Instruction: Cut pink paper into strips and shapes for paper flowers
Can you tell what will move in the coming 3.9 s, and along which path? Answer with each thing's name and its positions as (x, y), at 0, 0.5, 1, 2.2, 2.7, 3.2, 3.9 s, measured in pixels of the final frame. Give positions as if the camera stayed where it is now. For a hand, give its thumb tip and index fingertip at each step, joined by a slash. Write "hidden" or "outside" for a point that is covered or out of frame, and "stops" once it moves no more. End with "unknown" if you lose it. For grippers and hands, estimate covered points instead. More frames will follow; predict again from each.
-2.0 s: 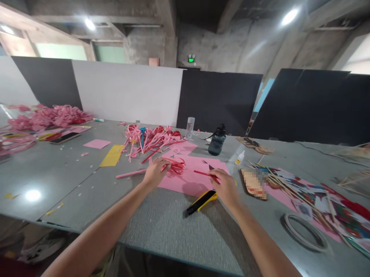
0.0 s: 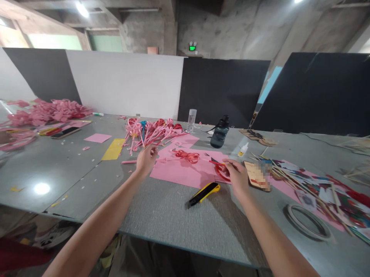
red paper-strip flower on a stick: (187, 156) (198, 150) (191, 153) (200, 142) (196, 146) (196, 143) (181, 146)
right hand: (225, 161)/(222, 162) (235, 161)/(234, 161) (222, 161)/(220, 161) (230, 159)/(229, 158) (228, 160)/(227, 160) (227, 160)/(224, 159) (201, 169)/(200, 169)

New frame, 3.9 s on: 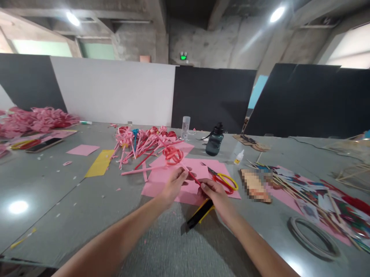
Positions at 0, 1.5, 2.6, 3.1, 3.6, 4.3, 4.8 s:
red paper-strip flower on a stick: (175, 158) (184, 161) (182, 157) (176, 166) (176, 169) (182, 165) (182, 164)
left hand: (189, 169)/(191, 170) (163, 163)/(166, 163) (170, 163)/(173, 161) (171, 163)/(173, 162) (173, 165)/(173, 163) (171, 164)/(172, 162) (167, 163)/(171, 162)
right hand: (199, 183)/(197, 183) (218, 172)/(217, 181) (214, 175)/(214, 181) (210, 177)/(211, 182) (213, 174)/(214, 188) (219, 172)/(219, 181) (221, 171)/(224, 179)

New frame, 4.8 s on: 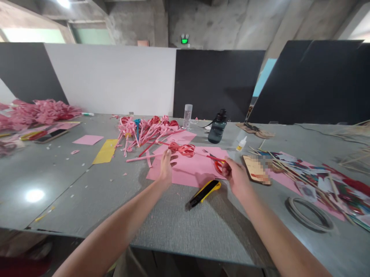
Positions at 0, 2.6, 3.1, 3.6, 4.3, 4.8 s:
red paper-strip flower on a stick: (184, 150) (178, 155) (178, 155) (179, 158) (178, 157) (182, 157)
right hand: (223, 156)/(225, 163) (213, 166)/(213, 166) (212, 166)/(212, 166) (214, 160)/(215, 171) (212, 168)/(211, 167) (214, 163)/(215, 167)

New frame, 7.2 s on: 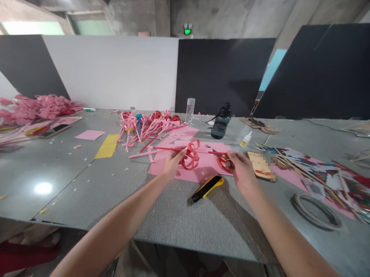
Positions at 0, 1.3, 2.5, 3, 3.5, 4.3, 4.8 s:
red paper-strip flower on a stick: (190, 154) (190, 150) (191, 145) (205, 120) (218, 116) (204, 137) (204, 130)
left hand: (186, 149)/(186, 150) (181, 148)/(181, 149) (171, 144)/(175, 147) (175, 146)/(177, 147) (178, 147)/(180, 148) stops
right hand: (227, 151)/(228, 157) (234, 150)/(238, 154) (240, 151)/(242, 152) (235, 153)/(239, 150) (240, 147)/(242, 152) (237, 147)/(238, 154) (234, 152)/(240, 150)

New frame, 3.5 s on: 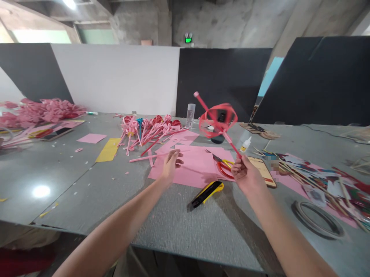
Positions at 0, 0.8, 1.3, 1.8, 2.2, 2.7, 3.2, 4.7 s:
red paper-strip flower on a stick: (217, 122) (203, 142) (204, 136) (190, 154) (195, 139) (187, 168) (187, 166) (191, 153)
left hand: (178, 152)/(180, 152) (179, 152)/(180, 154) (179, 152)/(181, 153) (179, 154)/(180, 156) (179, 152)/(180, 154) (180, 162)/(177, 157) (180, 155)/(179, 150) (175, 151)/(171, 151)
right hand: (239, 153)/(241, 157) (237, 152)/(238, 160) (234, 157)/(239, 155) (232, 159)/(233, 156) (228, 161)/(231, 156) (228, 161)/(228, 158) (234, 158)/(237, 156) (241, 157)/(243, 159)

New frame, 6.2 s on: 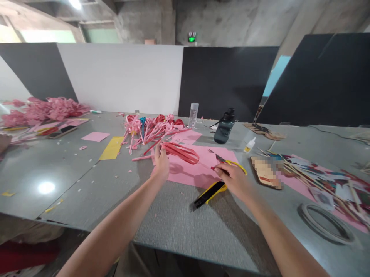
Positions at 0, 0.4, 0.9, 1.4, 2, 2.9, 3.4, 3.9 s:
red paper-strip flower on a stick: (183, 154) (196, 143) (200, 144) stops
left hand: (165, 147)/(165, 142) (168, 150)/(166, 144) (169, 150)/(169, 146) (170, 150)/(171, 147) (170, 151)/(172, 149) (174, 151)/(176, 150) (179, 152)/(180, 152) (182, 152)/(183, 153)
right hand: (215, 170)/(214, 174) (222, 165)/(221, 167) (223, 163)/(220, 167) (223, 163)/(221, 167) (222, 165)/(220, 165) (222, 164)/(220, 167) (223, 164)/(219, 164) (222, 165)/(221, 162)

